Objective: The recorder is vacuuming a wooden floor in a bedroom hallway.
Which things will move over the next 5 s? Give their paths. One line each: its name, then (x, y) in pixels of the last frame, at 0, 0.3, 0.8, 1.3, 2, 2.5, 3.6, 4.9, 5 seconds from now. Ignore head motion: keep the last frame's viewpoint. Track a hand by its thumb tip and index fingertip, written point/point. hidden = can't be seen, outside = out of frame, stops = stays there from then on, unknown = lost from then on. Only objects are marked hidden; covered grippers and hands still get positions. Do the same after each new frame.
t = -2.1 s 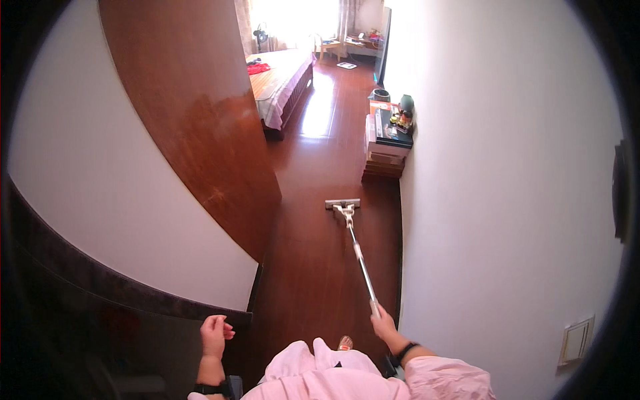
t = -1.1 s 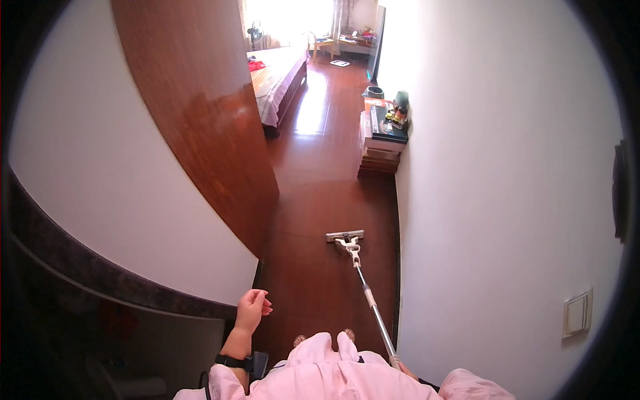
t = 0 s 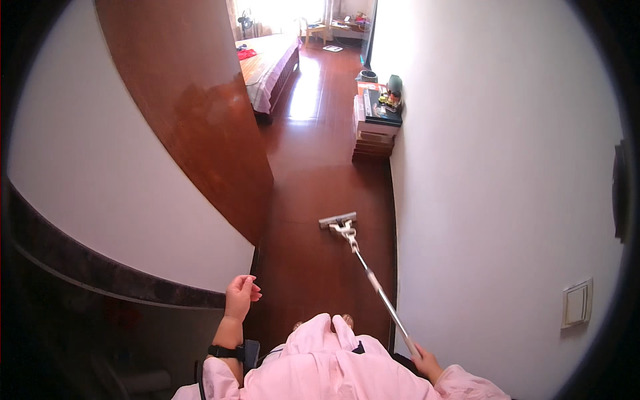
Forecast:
sponge mop with silver and white handle: (369, 273) (361, 245) (347, 200) (364, 254) (354, 233) (352, 213) (367, 274) (378, 297) (380, 297)
left hand: (249, 278)/(254, 279) (255, 273)/(260, 275) (216, 312)/(222, 313) (247, 282)/(252, 283) (232, 292)/(237, 293) (221, 305)/(227, 305) (236, 306)/(241, 308) (244, 288)/(249, 291) (244, 291)/(250, 293)

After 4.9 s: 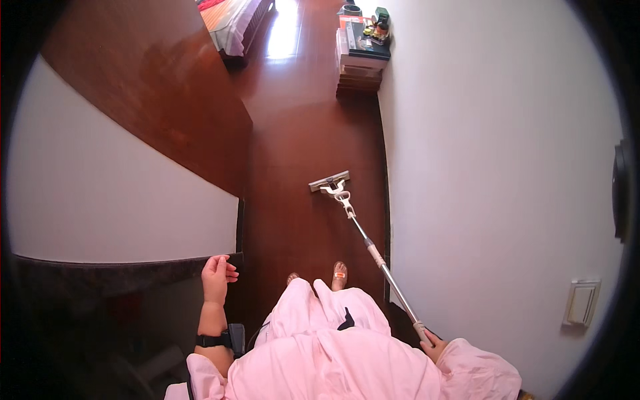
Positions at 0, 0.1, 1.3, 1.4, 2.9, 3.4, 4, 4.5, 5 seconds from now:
sponge mop with silver and white handle: (370, 245) (372, 244) (356, 239) (352, 243) (362, 246) (348, 231) (369, 314) (350, 230) (350, 247)
left hand: (223, 256)/(230, 258) (224, 259)/(231, 260) (218, 206)/(226, 209) (219, 208)/(226, 210) (204, 266)/(211, 267) (208, 392)/(213, 388) (219, 340)/(227, 337) (190, 372)/(197, 369) (197, 361)/(205, 358)
right hand: (421, 346)/(427, 331) (423, 345)/(428, 330) (413, 338)/(416, 321) (411, 339)/(414, 322) (403, 358)/(409, 343) (378, 295)/(381, 279) outside/(405, 394) (387, 308)/(389, 293) (394, 327)/(396, 310)

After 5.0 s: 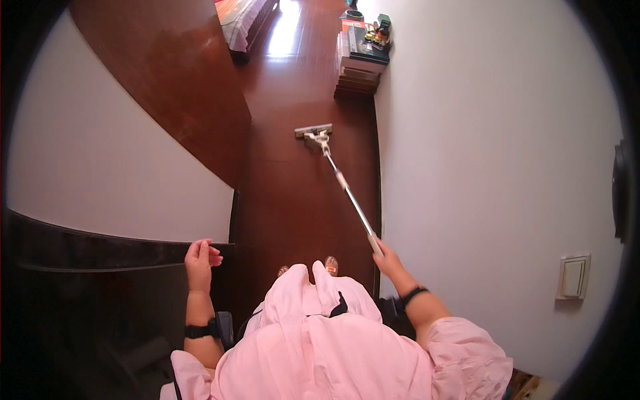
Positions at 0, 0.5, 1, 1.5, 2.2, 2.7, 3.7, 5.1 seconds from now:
sponge mop with silver and white handle: (340, 177) (349, 235) (314, 132) (331, 214) (299, 171) (296, 162) (344, 269) (361, 317)
left hand: (203, 242)/(211, 242) (222, 221)/(229, 222) (184, 280)/(191, 279) (207, 238)/(213, 238) (183, 277)/(190, 276) (176, 282)/(183, 280) (234, 369)/(238, 366) outside
right hand: (376, 253)/(377, 238) (385, 338)/(390, 323) (334, 185)/(334, 170) (389, 305)/(389, 289) (345, 240)/(343, 225) (342, 226)/(342, 211) (366, 316)/(370, 305) (374, 357)/(377, 348)

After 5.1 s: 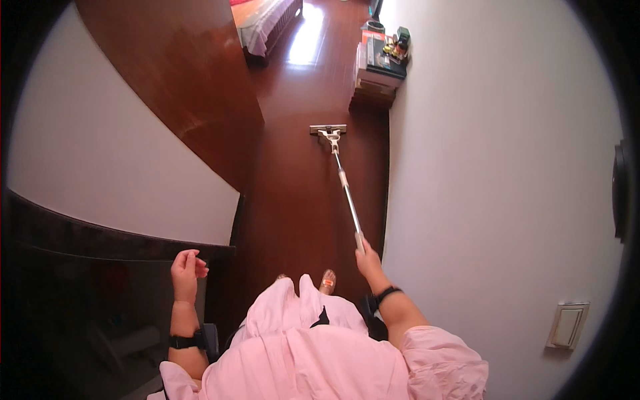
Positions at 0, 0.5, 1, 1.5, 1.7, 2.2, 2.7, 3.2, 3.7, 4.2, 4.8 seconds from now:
sponge mop with silver and white handle: (343, 177) (346, 207) (336, 200) (343, 196) (345, 240) (348, 242) (347, 161) (355, 245) (344, 217) (331, 157) (345, 255)
left hand: (191, 252)/(198, 253) (193, 245)/(201, 243) (162, 221)/(170, 220) (205, 232)/(212, 233) (207, 238)/(212, 240) (212, 239)/(217, 240) (192, 259)/(199, 259) (221, 237)/(227, 239) (200, 242)/(206, 244) (182, 269)/(188, 268) (223, 230)/(229, 232)
right hand: (358, 250)/(363, 236) (380, 285)/(382, 269) (352, 249)/(352, 238) (357, 257)/(360, 243) (367, 314)/(369, 303) (368, 340)/(377, 327) (360, 222)/(365, 208) (384, 341)/(391, 326) (366, 306)/(373, 292) (347, 217)/(350, 203) (364, 355)/(373, 343)

